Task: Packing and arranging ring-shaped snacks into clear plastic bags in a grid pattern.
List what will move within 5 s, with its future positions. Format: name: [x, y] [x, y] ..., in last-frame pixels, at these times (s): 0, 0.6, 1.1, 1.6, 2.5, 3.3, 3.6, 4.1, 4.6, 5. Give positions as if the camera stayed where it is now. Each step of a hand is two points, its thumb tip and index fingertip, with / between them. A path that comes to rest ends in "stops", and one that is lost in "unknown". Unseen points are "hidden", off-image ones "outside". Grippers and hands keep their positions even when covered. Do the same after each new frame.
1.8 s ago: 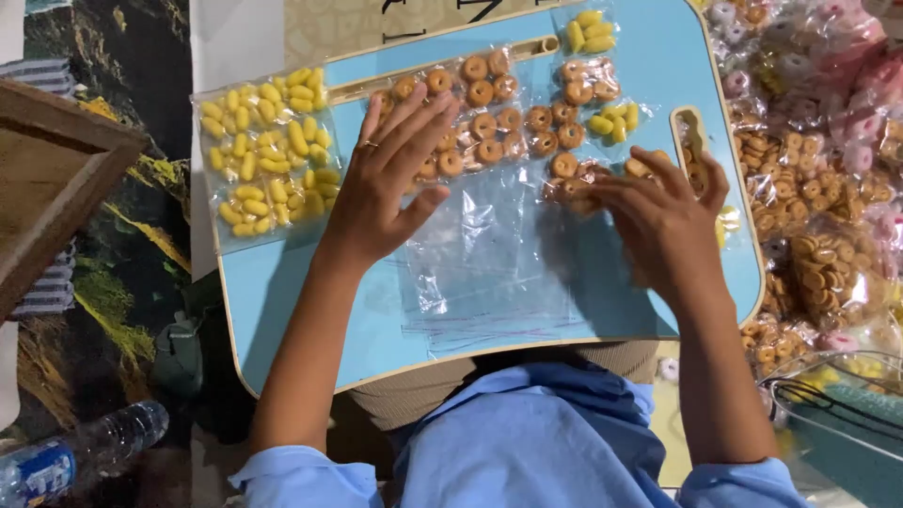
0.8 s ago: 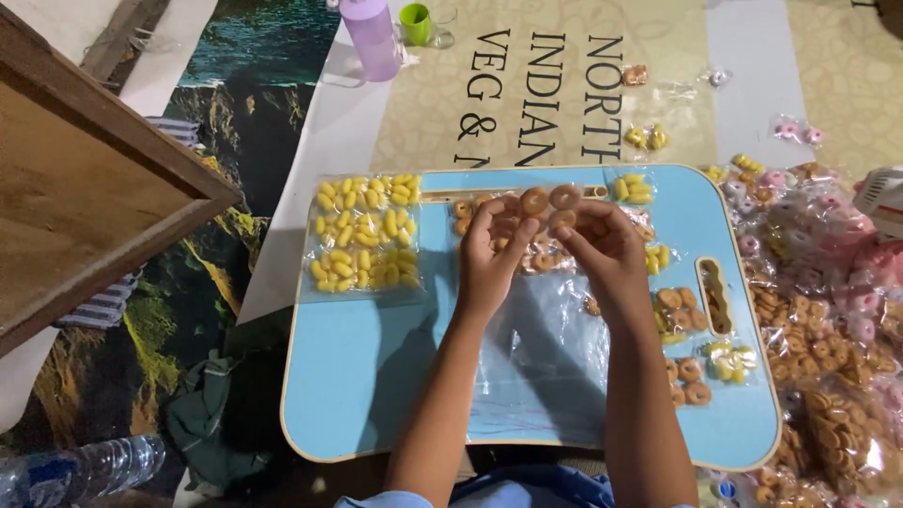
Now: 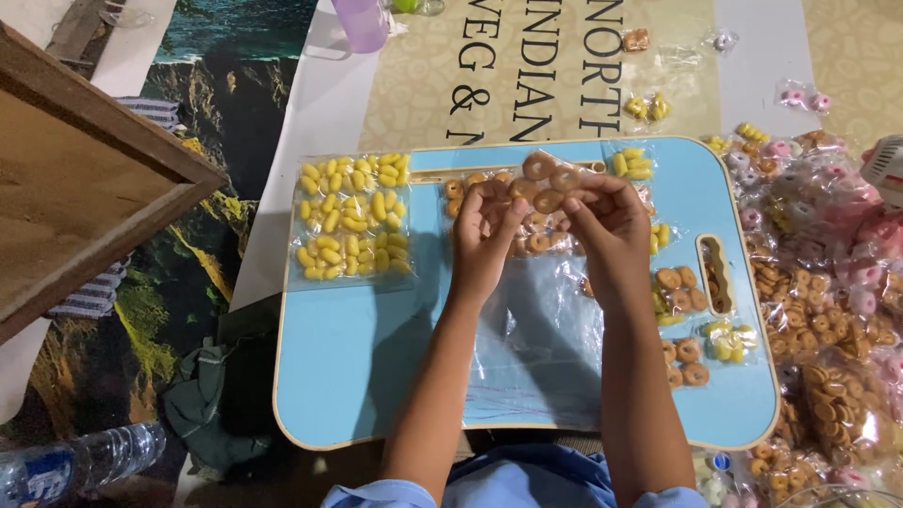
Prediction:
small clear packet of brown ring snacks: [543, 183] [541, 195] [538, 195] [536, 199] [539, 209] [531, 199] [536, 196] [536, 192] [545, 195] [549, 198]
right hand: [567, 200]/[581, 181] [568, 196]/[576, 185] [558, 195]/[564, 188] [560, 195]/[563, 188] [576, 186]/[573, 186] [548, 201]/[563, 180] [550, 199]/[567, 180] [557, 197]/[571, 180] [560, 191]/[565, 180] [572, 184]/[572, 177]

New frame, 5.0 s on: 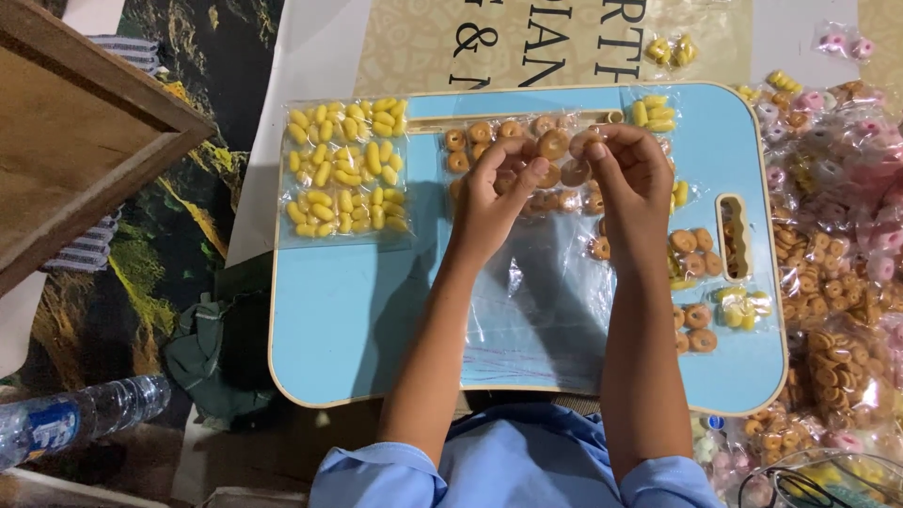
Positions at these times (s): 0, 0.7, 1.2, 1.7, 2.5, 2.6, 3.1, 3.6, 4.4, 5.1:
small clear packet of brown ring snacks: [564, 157] [553, 170] [547, 159] [552, 158] [677, 106] [690, 105] [556, 359] [529, 291] [493, 252] [483, 240]
left hand: [548, 164]/[541, 155] [540, 160]/[540, 149] [530, 156]/[525, 137] [537, 160]/[526, 141] [505, 303]/[521, 290] [505, 307]/[517, 295] [505, 300]/[509, 278] [509, 298]/[514, 283] [513, 294]/[504, 301] [514, 300]/[504, 303]
right hand: [592, 141]/[592, 133] [584, 145]/[572, 150] [562, 165]/[564, 140] [558, 171]/[576, 138] [681, 127]/[698, 122] [696, 126]/[708, 122] [579, 372]/[572, 360] [556, 373]/[553, 318] [514, 325]/[503, 275] [511, 313]/[495, 257]

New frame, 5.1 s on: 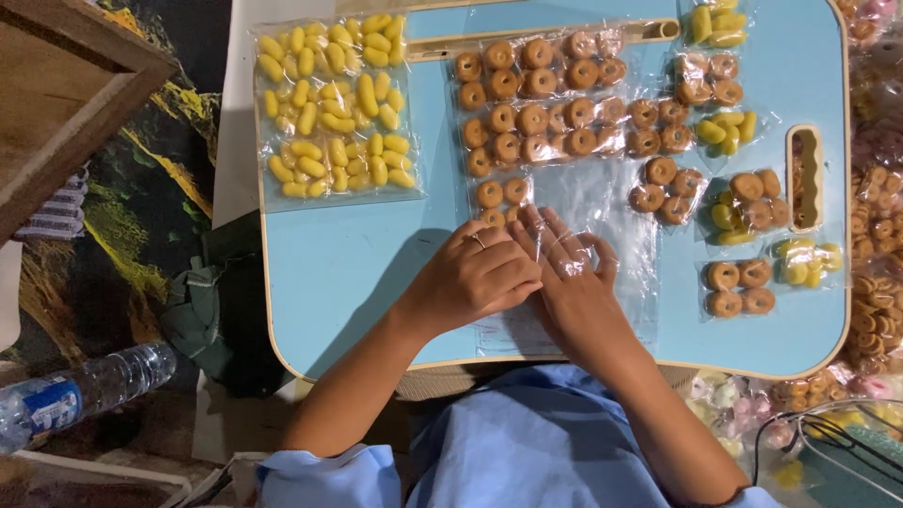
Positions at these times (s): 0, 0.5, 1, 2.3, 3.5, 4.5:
small clear packet of brown ring snacks: [502, 203] [499, 198] [549, 206] stops
small clear packet of brown ring snacks: [759, 199] [759, 199] [759, 199] [585, 56] [561, 99] [582, 136]
left hand: [539, 273]/[526, 277] [536, 271]/[529, 269] [538, 298]/[522, 274] [603, 175]/[574, 71] [560, 130]/[530, 96] [595, 158]/[580, 132]
right hand: [531, 281]/[515, 219] [537, 279]/[511, 213] [676, 352]/[662, 281] [576, 181]/[597, 93] [675, 153]/[637, 83] [606, 154]/[612, 135]

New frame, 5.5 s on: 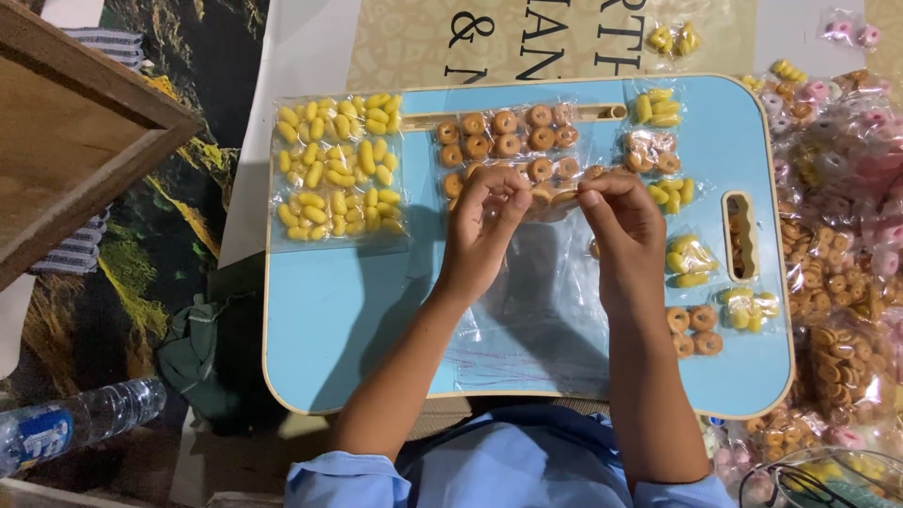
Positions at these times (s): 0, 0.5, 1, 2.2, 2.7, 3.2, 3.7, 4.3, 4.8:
small clear packet of brown ring snacks: [553, 196] [560, 164] [563, 170] [558, 194] [547, 191] [545, 194] [548, 196] [560, 188] [552, 184]
left hand: [526, 194]/[527, 189] [505, 188]/[507, 169] [542, 200]/[524, 170] [536, 195]/[524, 167] [526, 190]/[524, 178] [528, 190]/[526, 186] [536, 192]/[534, 188] [546, 204]/[538, 184] [541, 201]/[530, 175]
right hand: [589, 189]/[588, 185] [592, 191]/[595, 188] [591, 192]/[627, 164] [590, 184]/[597, 173] [571, 191]/[581, 176] [560, 191]/[569, 177] [558, 197]/[567, 180] [596, 185]/[599, 175] [580, 183]/[584, 182]

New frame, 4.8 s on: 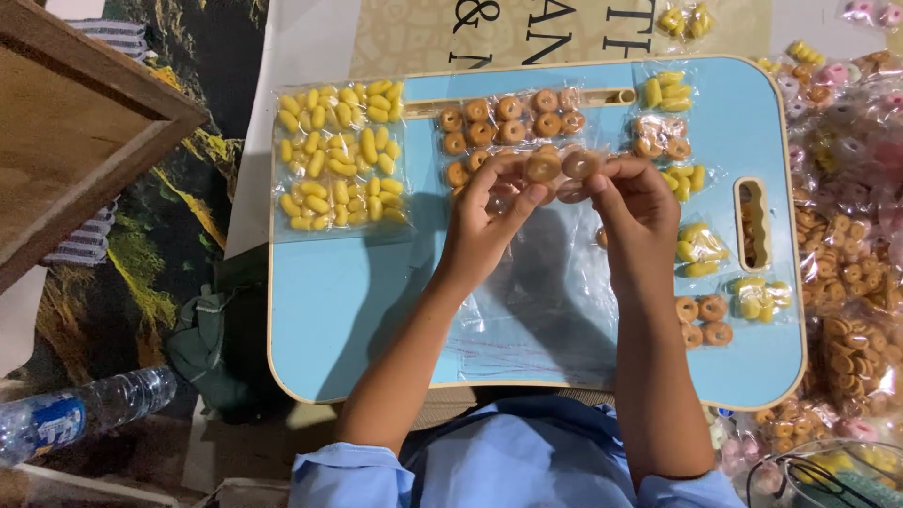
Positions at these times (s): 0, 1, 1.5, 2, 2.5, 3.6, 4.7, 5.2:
small clear packet of brown ring snacks: [559, 175] [558, 187] [668, 134] [583, 355] [553, 301] [524, 250] [513, 235] [514, 230]
left hand: [546, 192]/[536, 166] [533, 184]/[531, 167] [544, 211]/[519, 154] [516, 286]/[509, 286] [521, 289]/[505, 292] [470, 282]/[479, 206] [460, 271]/[481, 201] [463, 271]/[486, 202]
right hand: [587, 174]/[591, 173] [583, 183]/[588, 178] [677, 163]/[721, 149] [604, 390]/[604, 357] [560, 415]/[546, 374] [508, 337]/[524, 269] [486, 305]/[509, 234] [495, 314]/[515, 243]

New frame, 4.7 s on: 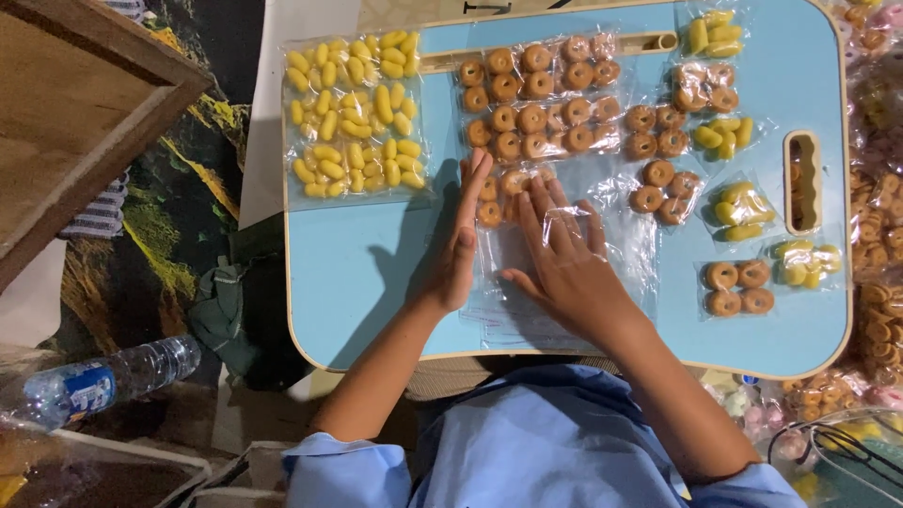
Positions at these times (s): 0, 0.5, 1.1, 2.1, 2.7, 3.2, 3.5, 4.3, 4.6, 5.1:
small clear packet of brown ring snacks: [528, 193] [528, 188] hidden hidden hidden [557, 195] stops
small clear packet of brown ring snacks: [738, 288] [738, 288] [738, 288] [738, 288] [738, 288] [748, 292] [709, 150] [598, 117] [596, 114] [613, 115]
left hand: [470, 231]/[492, 156] [473, 231]/[497, 157] [585, 185]/[598, 119] [584, 188]/[601, 117] [586, 183]/[608, 125] [606, 175]/[619, 109] [691, 191]/[687, 101] [604, 136]/[580, 105] [598, 129]/[582, 101] [602, 125]/[590, 95]
right hand: [499, 269]/[523, 193] [508, 278]/[530, 203] [535, 319]/[547, 246] [590, 330]/[585, 269] [740, 330]/[749, 266] [736, 314]/[743, 291] [671, 182]/[714, 140] [619, 133]/[646, 93] [621, 129]/[646, 93] [623, 128]/[643, 103]

